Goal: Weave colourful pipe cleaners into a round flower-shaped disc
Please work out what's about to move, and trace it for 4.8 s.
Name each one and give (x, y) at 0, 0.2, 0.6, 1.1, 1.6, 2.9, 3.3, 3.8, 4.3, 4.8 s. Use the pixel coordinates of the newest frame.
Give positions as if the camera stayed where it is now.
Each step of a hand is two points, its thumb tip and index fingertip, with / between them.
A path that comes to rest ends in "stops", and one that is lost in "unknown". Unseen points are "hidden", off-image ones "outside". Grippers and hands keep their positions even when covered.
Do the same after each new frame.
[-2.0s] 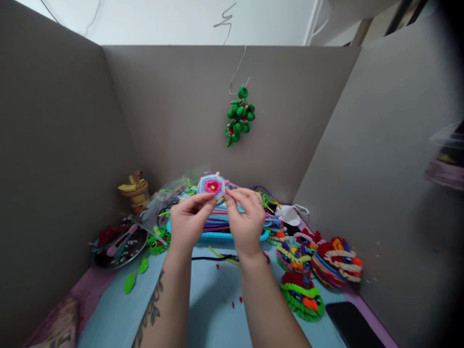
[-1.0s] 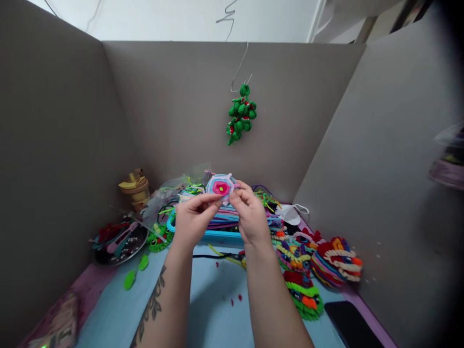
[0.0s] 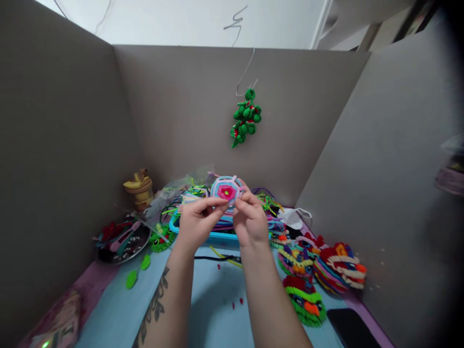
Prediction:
woven pink and blue pipe cleaner flower disc: (226, 191) (222, 190) (221, 191) (230, 190) (226, 274) (220, 296) (218, 299) (216, 303) (209, 295) (204, 295)
left hand: (225, 207)/(227, 203) (222, 205)/(222, 201) (220, 204)/(221, 204) (206, 204)/(202, 191) (210, 273)/(208, 265) (219, 294)/(206, 280) (217, 291)/(206, 280) (216, 290)/(208, 282) (201, 275)/(198, 273) (182, 267)/(183, 254)
right hand: (236, 198)/(241, 206) (231, 197)/(233, 203) (233, 195)/(230, 201) (239, 192)/(235, 197) (238, 272)/(235, 279) (229, 298)/(231, 304) (228, 301)/(229, 306) (225, 305)/(227, 311) (222, 302)/(221, 302) (235, 239)/(234, 244)

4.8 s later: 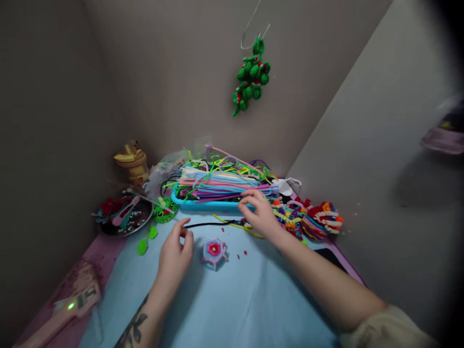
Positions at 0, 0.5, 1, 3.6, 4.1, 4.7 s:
teal pipe cleaner: hidden hidden hidden (193, 236) (267, 235) (265, 238)
left hand: (192, 232)/(191, 221) (200, 237)/(200, 225) (201, 240)/(207, 233) unknown
right hand: (240, 205)/(239, 209) (202, 173)/(197, 173) (196, 181)/(196, 180) (198, 237)/(191, 238) (234, 243)/(229, 243) (233, 252)/(228, 252)

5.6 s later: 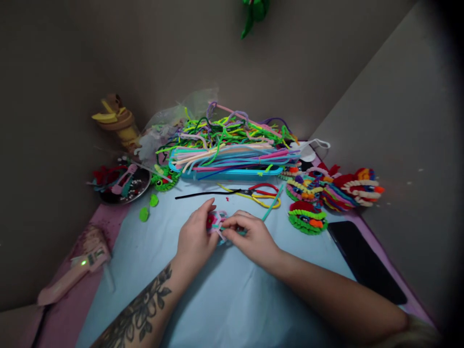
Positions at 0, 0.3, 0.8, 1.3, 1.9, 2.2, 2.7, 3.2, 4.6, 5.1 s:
woven pink and blue pipe cleaner flower disc: (215, 223) (217, 223) (224, 208) (226, 205) (220, 218) (223, 214) (219, 217) (219, 217) (221, 219) (225, 207)
teal pipe cleaner: (268, 213) (268, 212) (277, 210) stops
left hand: (213, 230)/(214, 201) (215, 231)/(218, 204) (223, 227)/(228, 215) (227, 232)/(235, 213) (221, 220)/(210, 197) (220, 216)/(205, 196) (226, 222)/(209, 198) (226, 222)/(209, 199) (227, 224)/(213, 202) (221, 223)/(213, 205)
right hand: (225, 231)/(221, 230) (225, 230)/(223, 233) (233, 218)/(232, 222) (236, 215)/(235, 219) (233, 222)/(231, 225) (235, 219)/(233, 222) (229, 227)/(231, 222) (233, 220)/(234, 223) (231, 224)/(230, 227) (233, 212)/(232, 213)

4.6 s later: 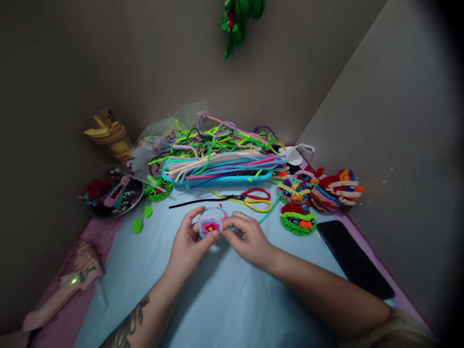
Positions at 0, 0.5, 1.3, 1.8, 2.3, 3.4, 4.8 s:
woven pink and blue pipe cleaner flower disc: (211, 226) (214, 214) (215, 218) (216, 218) (209, 214) (181, 200) (190, 202)
teal pipe cleaner: (265, 217) (267, 216) (272, 226) (271, 225) (270, 222) (220, 188) (212, 196)
left hand: (219, 231)/(205, 210) (213, 230)/(205, 213) (208, 225)/(210, 214) (216, 234)/(217, 218) (215, 228)/(212, 218) (183, 212)/(176, 200) (192, 214)/(187, 205)
right hand: (224, 231)/(222, 234) (224, 219)/(224, 220) (227, 227)/(222, 230) (225, 224)/(221, 227) (227, 223)/(220, 223) (249, 171)/(244, 173) (200, 210)/(213, 196)

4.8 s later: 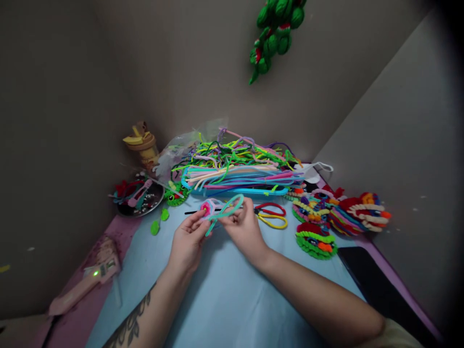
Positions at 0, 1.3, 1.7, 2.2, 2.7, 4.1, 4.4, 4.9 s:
woven pink and blue pipe cleaner flower disc: (209, 209) (205, 209) (223, 219) (226, 221) stops
teal pipe cleaner: (231, 205) (191, 271) (202, 291) (203, 285) (258, 302) (250, 208) (267, 200) (271, 201)
left hand: (211, 221)/(205, 212) (211, 221)/(204, 212) (228, 233)/(223, 225) (231, 236)/(225, 228) stops
right hand: (219, 217)/(232, 206) (219, 262)/(206, 260) (238, 232)/(235, 233) (237, 230)/(237, 229) (236, 232)/(233, 233) (233, 235)/(234, 235) (233, 232)/(237, 232) (236, 230)/(239, 231)

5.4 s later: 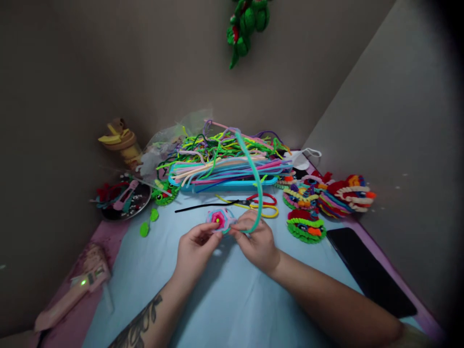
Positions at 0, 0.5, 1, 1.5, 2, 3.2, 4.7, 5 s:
teal pipe cleaner: (258, 184) (242, 185) (243, 183) stops
left hand: (222, 232)/(219, 225) (223, 234)/(220, 226) (219, 234)/(213, 223) (218, 235)/(221, 225) (218, 232)/(218, 222) (214, 233)/(219, 229) (212, 229)/(200, 221) (220, 240)/(223, 228)
right hand: (231, 230)/(230, 232) (230, 216)/(233, 224) stops

